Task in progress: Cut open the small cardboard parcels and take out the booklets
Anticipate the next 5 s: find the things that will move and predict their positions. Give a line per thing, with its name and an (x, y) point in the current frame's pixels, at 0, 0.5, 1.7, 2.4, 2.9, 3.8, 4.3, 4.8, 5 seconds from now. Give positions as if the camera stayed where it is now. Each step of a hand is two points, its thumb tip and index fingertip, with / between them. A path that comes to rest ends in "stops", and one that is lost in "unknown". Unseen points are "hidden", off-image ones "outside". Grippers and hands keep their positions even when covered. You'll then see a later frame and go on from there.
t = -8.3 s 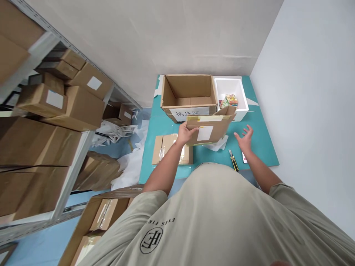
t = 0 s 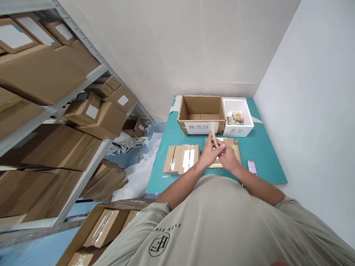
orange booklet: (214, 138) (217, 131) (216, 132) (222, 140) (238, 118) stops
yellow and black utility knife: (241, 179) (241, 179) (241, 179) (241, 179) (241, 179) (240, 174) (240, 178) (243, 177) (229, 166)
right hand: (214, 148)/(213, 142) (220, 142)/(222, 144) (217, 147)/(219, 143) (224, 143)/(226, 142) (244, 121)/(247, 121) (241, 182)/(242, 177) (239, 185)/(239, 181) (244, 186)/(241, 182) (234, 171)/(234, 167)

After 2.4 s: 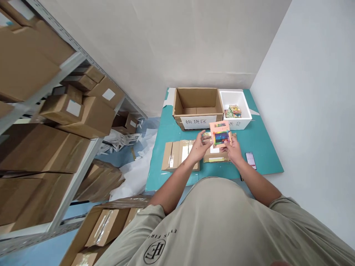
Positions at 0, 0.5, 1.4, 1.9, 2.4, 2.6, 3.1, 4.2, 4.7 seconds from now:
orange booklet: (221, 134) (235, 111) stops
yellow and black utility knife: (241, 177) (241, 177) (239, 167) (240, 171) (243, 170) (230, 160) (192, 148) (184, 154) (195, 169)
small taped parcel with white label: (187, 153) (187, 153) (190, 154) (190, 154) (192, 154) (196, 153) (200, 155) stops
left hand: (212, 141)/(207, 132) (209, 155)/(203, 147) (196, 164)/(184, 158) (196, 165)/(182, 152) (197, 164)/(184, 151) (202, 162)/(189, 151) (205, 171)/(195, 153) (202, 173)/(198, 156) (200, 170)/(197, 155)
right hand: (223, 137)/(225, 137) (242, 114)/(244, 114) (240, 174)/(240, 169) (238, 177)/(237, 173) (243, 178)/(240, 173) (233, 164)/(232, 160) (202, 150)/(201, 142) (203, 157)/(203, 149) (207, 168)/(205, 163)

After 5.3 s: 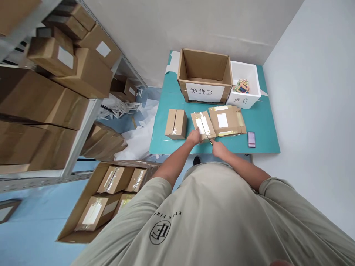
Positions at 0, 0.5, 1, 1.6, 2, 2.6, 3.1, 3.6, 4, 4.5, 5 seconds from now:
yellow and black utility knife: (211, 141) (231, 150) (228, 152) (220, 142) stops
small taped parcel with white label: (203, 126) (203, 129) (201, 132) (199, 133) stops
left hand: (201, 143)/(198, 128) (199, 141)/(208, 126) (198, 141)/(214, 130) (202, 142)/(208, 124) stops
right hand: (215, 150)/(212, 140) (231, 152)/(230, 143) (228, 150)/(227, 143) (220, 142)/(220, 136) (219, 142)/(219, 136) (220, 142)/(218, 135) (220, 143)/(217, 137) (220, 144)/(216, 140) (220, 144)/(217, 138) (220, 144)/(220, 137) (218, 142)/(217, 136)

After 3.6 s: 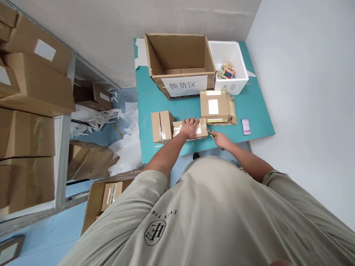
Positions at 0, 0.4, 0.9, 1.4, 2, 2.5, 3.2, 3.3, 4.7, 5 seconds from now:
right hand: (215, 138)/(210, 134) (215, 138)/(211, 132) (215, 138)/(213, 130) (212, 136)/(211, 130) (211, 136)/(210, 130) (209, 132)/(210, 126) (213, 133)/(211, 127) (213, 133)/(211, 127) (212, 138)/(209, 136) (217, 141)/(212, 137)

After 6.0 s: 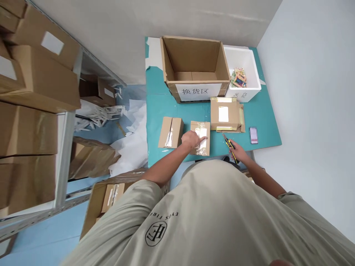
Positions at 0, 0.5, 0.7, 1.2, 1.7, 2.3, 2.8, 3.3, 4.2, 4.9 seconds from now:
yellow and black utility knife: (231, 148) (235, 141) (236, 141) (225, 138) (224, 136) (223, 136) (224, 136) (226, 138) (232, 141) hidden
right hand: (230, 147)/(229, 139) (234, 141)/(230, 133) (236, 141)/(231, 134) (225, 139)/(220, 132) (224, 138)/(221, 130) (223, 136)/(220, 130) (222, 135)/(217, 130) (223, 141)/(219, 139) (230, 142)/(225, 136) unknown

